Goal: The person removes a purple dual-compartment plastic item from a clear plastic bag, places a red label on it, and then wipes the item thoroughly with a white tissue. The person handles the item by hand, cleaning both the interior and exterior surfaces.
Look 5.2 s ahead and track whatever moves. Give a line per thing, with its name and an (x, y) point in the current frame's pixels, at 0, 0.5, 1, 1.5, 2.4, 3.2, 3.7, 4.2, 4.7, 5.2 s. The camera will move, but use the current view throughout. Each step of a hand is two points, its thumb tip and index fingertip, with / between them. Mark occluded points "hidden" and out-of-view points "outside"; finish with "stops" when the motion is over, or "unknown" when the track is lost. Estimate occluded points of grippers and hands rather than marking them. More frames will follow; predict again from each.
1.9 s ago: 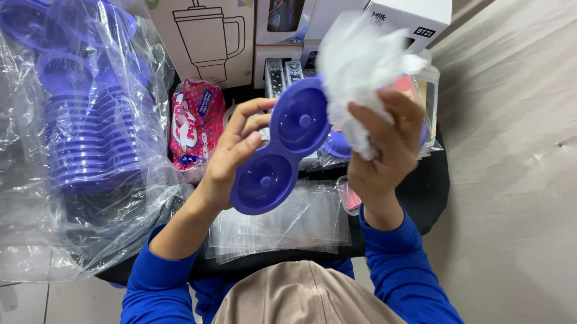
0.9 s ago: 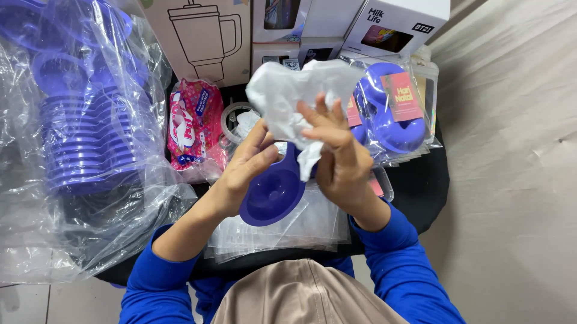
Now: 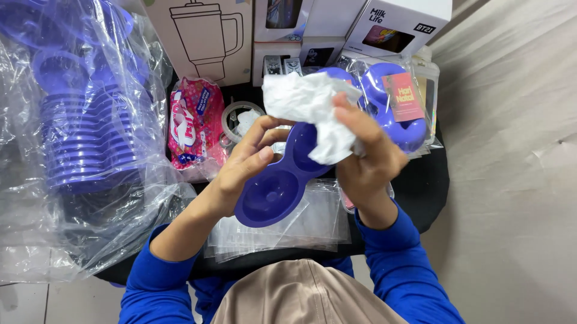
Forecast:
purple double donut mold: (290, 166) (259, 135) (249, 140) (263, 165) (285, 160) (280, 156) (235, 116) (269, 128) (262, 194) (228, 202)
white tissue: (314, 108) (309, 130) (273, 122) (293, 105) (309, 103) (343, 106) (429, 96) (406, 101) (295, 166) (272, 208)
left hand: (271, 152)/(290, 128) (215, 118)/(243, 89) (203, 118)/(227, 84) (246, 150)/(265, 111) (259, 145)/(280, 116) (254, 176)/(265, 113) (205, 125)/(190, 78) (242, 138)/(221, 92) (241, 204)/(227, 174) (212, 215)/(187, 189)
right hand: (332, 126)/(341, 114) (321, 145)/(306, 154) (299, 152)/(280, 141) (310, 151)/(293, 143) (314, 155)/(306, 122) (318, 125)/(335, 111) (410, 108)/(429, 114) (392, 146)/(406, 138) (307, 188)/(270, 204) (258, 221)/(250, 224)

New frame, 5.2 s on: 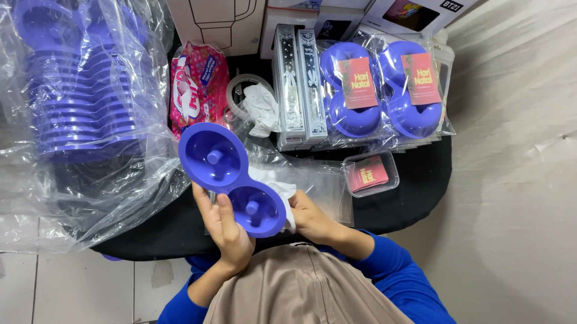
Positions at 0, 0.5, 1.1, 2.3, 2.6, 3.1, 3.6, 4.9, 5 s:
purple double donut mold: (234, 183) (248, 164) (269, 168) (270, 176) (273, 175) (265, 168) (285, 173) (260, 171) (263, 172)
white tissue: (278, 191) (287, 188) (286, 211) (316, 157) (350, 136) (319, 163) (361, 158) (320, 192) (354, 171)
left hand: (216, 195)/(190, 167) (233, 174)/(225, 141) (232, 198)/(246, 141) (211, 201)/(256, 160) (215, 201)/(263, 159) (212, 201)/(252, 156) (246, 202)/(281, 160) (195, 201)/(250, 158) (194, 197)/(249, 159)
right hand: (263, 203)/(255, 205) (267, 213)/(270, 199) (299, 177)/(306, 174) (300, 188)/(298, 189) (355, 145)/(348, 131) (327, 174)/(323, 173) (294, 167)/(295, 179) (319, 194)/(309, 194) (367, 160)/(354, 156)

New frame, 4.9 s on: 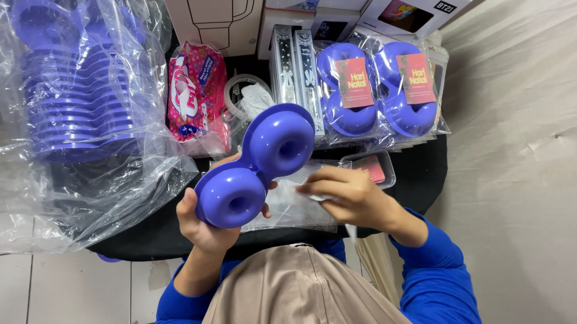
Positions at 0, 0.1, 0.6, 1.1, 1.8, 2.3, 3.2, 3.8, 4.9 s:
purple double donut mold: (256, 168) (258, 169) (255, 168) (263, 163) (267, 162) (257, 160) (269, 166) (271, 168) (262, 167)
white tissue: (316, 189) (349, 168) (306, 132) (323, 108) (307, 114) (334, 131) (317, 121) (305, 122) (309, 120)
left hand: (191, 198)/(246, 156) (190, 194)/(245, 156) (185, 184)/(244, 161) (191, 177)/(247, 162) (199, 182)/(251, 158) (195, 187)/(244, 156) (219, 200)/(260, 153) (206, 194)/(258, 154) (207, 189)/(253, 183)
right hand: (315, 191)/(304, 192) (361, 157)/(349, 153) (316, 164)/(298, 159) (302, 148)/(284, 148) (313, 142)/(291, 128) (366, 136)/(340, 128) (313, 158)/(293, 147) (311, 148)/(291, 143) (291, 182)/(266, 173)

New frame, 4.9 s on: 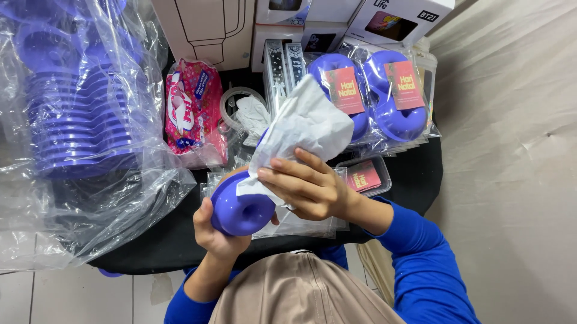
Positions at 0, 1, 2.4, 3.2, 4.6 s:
purple double donut mold: (258, 178) (257, 178) (261, 173) (268, 168) (266, 153)
white tissue: (302, 131) (278, 134) (345, 150) (326, 156) (312, 141)
left hand: (205, 201)/(249, 193) (194, 203)/(231, 168) (199, 201)/(246, 161) (217, 195)/(250, 158) (207, 162)/(252, 144)
right hand: (286, 192)/(262, 184) (297, 164)/(278, 130) (368, 141)/(353, 138) (295, 190)/(278, 190) (314, 179)/(300, 182)

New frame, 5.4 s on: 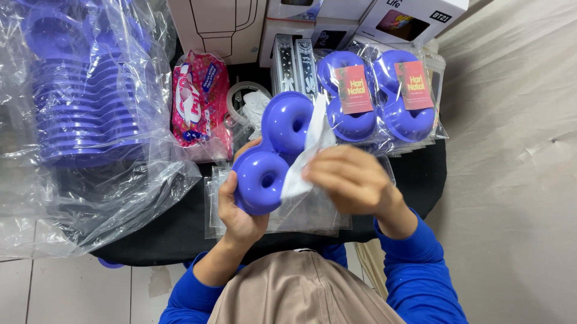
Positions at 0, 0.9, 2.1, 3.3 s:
purple double donut mold: (275, 153) (275, 160) (282, 172) (287, 168)
white tissue: (311, 148) (334, 121) (319, 119) (320, 132)
left hand: (230, 174)/(252, 141) (228, 198)/(255, 149) (255, 210)/(277, 160) (246, 199)/(271, 157)
right hand: (321, 175)/(302, 177) (322, 173)/(309, 163) (295, 195)/(296, 178) (321, 154)/(312, 140)

